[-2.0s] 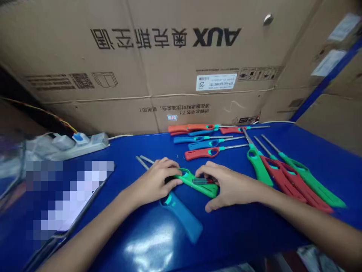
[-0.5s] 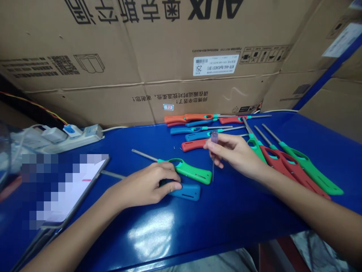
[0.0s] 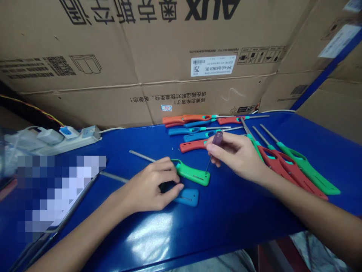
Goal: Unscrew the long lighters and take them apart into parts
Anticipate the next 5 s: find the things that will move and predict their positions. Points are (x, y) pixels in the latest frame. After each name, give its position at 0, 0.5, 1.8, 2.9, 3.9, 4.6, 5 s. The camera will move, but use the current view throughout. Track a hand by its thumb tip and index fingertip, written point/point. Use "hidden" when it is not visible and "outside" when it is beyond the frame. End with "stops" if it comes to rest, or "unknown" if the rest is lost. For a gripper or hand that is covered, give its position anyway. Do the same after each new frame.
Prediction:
green long lighter: (179, 167) (173, 173) stops
purple-handled screwdriver: (213, 150) (213, 155) (212, 158) (211, 158) (214, 143) (213, 150) (213, 151)
left hand: (184, 185)/(181, 188) (194, 181)/(198, 174) (194, 182)/(200, 175) (194, 180)/(202, 175) (190, 181)/(200, 172) (192, 179)/(201, 172) (194, 180)/(201, 174)
right hand: (206, 146)/(209, 151) (204, 157)/(207, 159) (213, 161)/(200, 147) (213, 164)/(202, 146) (217, 154)/(212, 128) (219, 161)/(208, 146) (219, 153)/(208, 151)

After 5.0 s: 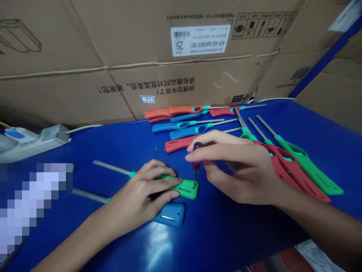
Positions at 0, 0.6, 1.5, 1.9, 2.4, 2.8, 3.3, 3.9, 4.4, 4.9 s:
green long lighter: (155, 181) (156, 182) (154, 182) (154, 182) (154, 182) (155, 183) (154, 183) (148, 168) (142, 172) (133, 165)
purple-handled screwdriver: (196, 162) (202, 171) (199, 174) (196, 172) (198, 174) (202, 175) (195, 172) (217, 140) (216, 143) (213, 157)
left hand: (178, 191)/(187, 182) (177, 196)/(187, 185) (177, 196)/(186, 187) (177, 197)/(186, 188) (178, 196)/(186, 186) (177, 196)/(188, 187) (176, 197)/(186, 187) (156, 172)/(173, 174) (166, 190)/(171, 175) (154, 181)/(160, 159)
right hand: (205, 164)/(187, 165) (200, 175)/(196, 161) (200, 182)/(178, 156) (196, 181)/(181, 153) (198, 181)/(182, 157) (193, 186)/(179, 167) (194, 183)/(178, 149) (211, 144)/(210, 113) (209, 149)/(206, 120) (201, 166)/(191, 159)

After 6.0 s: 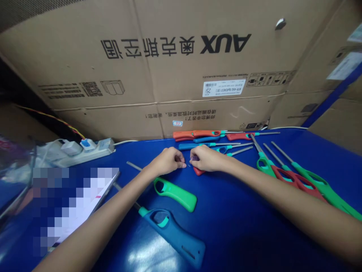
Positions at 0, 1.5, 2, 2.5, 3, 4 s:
left hand: (187, 164)/(184, 161) (184, 165)/(186, 168) (198, 154)/(195, 153) (204, 158)/(203, 153) (211, 158)/(208, 154) unknown
right hand: (189, 164)/(190, 160) (194, 171)/(196, 168) (196, 152)/(193, 153) (204, 153)/(201, 154) (208, 155)/(205, 157) unknown

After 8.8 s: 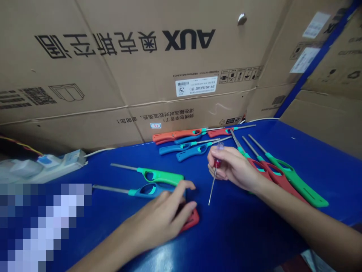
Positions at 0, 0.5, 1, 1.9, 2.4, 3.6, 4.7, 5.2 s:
purple-handled screwdriver: (215, 169) (207, 196) (213, 198) (203, 212) (201, 210) hidden (210, 171) (201, 196)
red long lighter: (156, 229) (150, 244) (151, 247) (154, 246) (154, 244) (155, 244) (163, 235) (169, 238)
left hand: (190, 203)/(195, 190) (187, 241)/(189, 224) (189, 236)/(187, 229) (192, 238)/(190, 227) (192, 237)/(188, 228) (192, 238)/(190, 224) (197, 242)/(193, 224) (203, 246)/(197, 227)
right hand: (209, 150)/(212, 166) (195, 201)/(208, 209) (198, 210)/(207, 213) (203, 225)/(196, 200) (200, 237)/(192, 210) (210, 210)/(189, 202) (211, 185)/(195, 171) (211, 256)/(191, 217)

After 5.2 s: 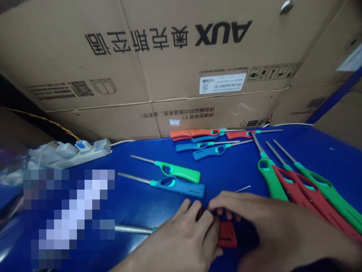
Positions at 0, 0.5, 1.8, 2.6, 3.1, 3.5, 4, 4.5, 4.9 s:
red long lighter: (184, 232) (186, 195) (212, 165) (209, 171) (208, 166) (209, 168) (206, 172) (207, 179) (191, 211)
left hand: (221, 248)/(215, 227) (197, 206)/(196, 192) (193, 213)/(203, 205) (193, 212)/(199, 213) (192, 212)/(194, 218) (192, 211)/(192, 218) (193, 210)/(193, 217) (194, 212)/(190, 224) (210, 224)/(206, 198)
right hand: (232, 259)/(210, 216) (219, 218)/(211, 203) (215, 178)/(219, 180) (212, 185)/(212, 181) (211, 184)/(209, 172) (211, 180)/(217, 182) (211, 188)/(209, 181) (210, 190)/(210, 189) (213, 254)/(199, 203)

